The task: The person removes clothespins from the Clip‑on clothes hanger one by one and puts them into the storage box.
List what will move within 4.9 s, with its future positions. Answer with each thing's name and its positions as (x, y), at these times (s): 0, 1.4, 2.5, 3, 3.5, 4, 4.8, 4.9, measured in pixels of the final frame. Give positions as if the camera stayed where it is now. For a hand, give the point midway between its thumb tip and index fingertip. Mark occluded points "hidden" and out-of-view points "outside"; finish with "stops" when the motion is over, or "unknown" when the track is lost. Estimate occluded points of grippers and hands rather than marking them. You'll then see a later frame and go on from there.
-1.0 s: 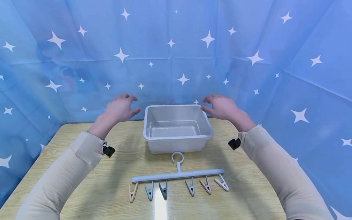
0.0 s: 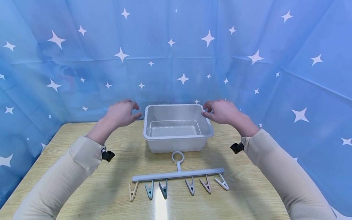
left hand: (144, 112) (148, 127) (150, 141) (149, 148) (150, 151) (154, 154) (155, 160) (156, 161)
right hand: (207, 112) (206, 124) (207, 136) (205, 142) (203, 146) (205, 150) (205, 156) (205, 157)

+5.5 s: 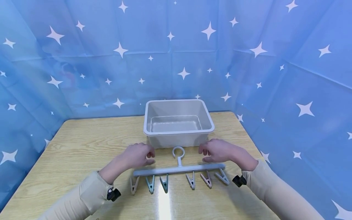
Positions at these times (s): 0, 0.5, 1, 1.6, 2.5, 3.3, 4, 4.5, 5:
left hand: (158, 160) (158, 163) (160, 167) (160, 170) (158, 171) (162, 169) (167, 169) (169, 172) (168, 166)
right hand: (206, 158) (206, 160) (205, 163) (204, 167) (204, 168) (205, 167) (207, 168) (208, 168) (208, 163)

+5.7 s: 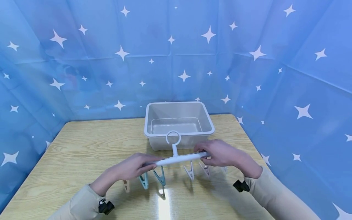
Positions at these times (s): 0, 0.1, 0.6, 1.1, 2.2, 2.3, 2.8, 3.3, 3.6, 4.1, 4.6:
pale blue clip hanger: (176, 159) (175, 158) (172, 153) (169, 149) (166, 140) (166, 139) (163, 135) (161, 132) (159, 131) stops
white clothespin: (224, 169) (224, 167) (222, 159) hidden (214, 134) (213, 133) (209, 128) (205, 124) stops
pink clothespin: (206, 170) (206, 169) (203, 160) (200, 153) (197, 142) (196, 141) (193, 135) (190, 131) stops
left hand: (165, 163) (164, 161) (160, 158) (157, 155) (152, 148) (151, 148) (148, 145) (145, 142) stops
right hand: (203, 156) (203, 154) (203, 146) (202, 137) (217, 115) (218, 114) (224, 110) (214, 114) (209, 116) (206, 117) (205, 117)

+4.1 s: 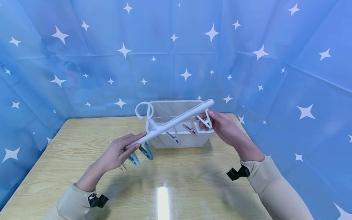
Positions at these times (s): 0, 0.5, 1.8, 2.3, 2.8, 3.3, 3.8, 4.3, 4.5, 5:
pale blue clip hanger: (161, 130) (160, 130) (162, 128) (160, 128) (159, 127) (159, 127) (157, 125) stops
white clothespin: (207, 122) (207, 123) (210, 118) (209, 115) (207, 111) (207, 109) (207, 106) stops
pink clothespin: (191, 129) (191, 130) (193, 127) (191, 126) (190, 125) (187, 125) (186, 123) (185, 121) stops
right hand: (209, 116) (207, 116) (209, 111) (209, 109) stops

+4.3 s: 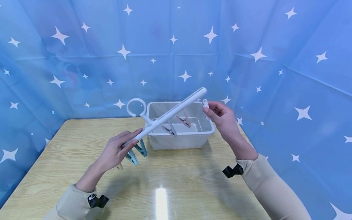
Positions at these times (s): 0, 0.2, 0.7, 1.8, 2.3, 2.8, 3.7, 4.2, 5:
white clothespin: (206, 106) (205, 106) (205, 106) (200, 109) (202, 109) (191, 129) stops
right hand: (208, 107) (207, 108) (207, 107) (203, 110) (204, 110) (205, 109) (204, 109) (202, 108) (200, 109)

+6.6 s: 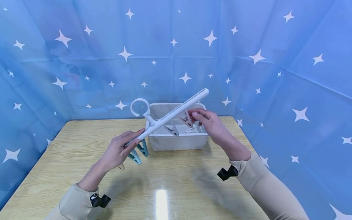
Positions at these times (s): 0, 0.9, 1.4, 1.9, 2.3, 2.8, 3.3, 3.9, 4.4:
pink clothespin: (187, 122) (188, 122) (188, 123) (188, 125) (190, 123) (191, 119) (191, 115) (191, 112) (192, 112)
right hand: (194, 113) (191, 117) (188, 118) (188, 118) (189, 118) (191, 115) (192, 114) (192, 113) (193, 112)

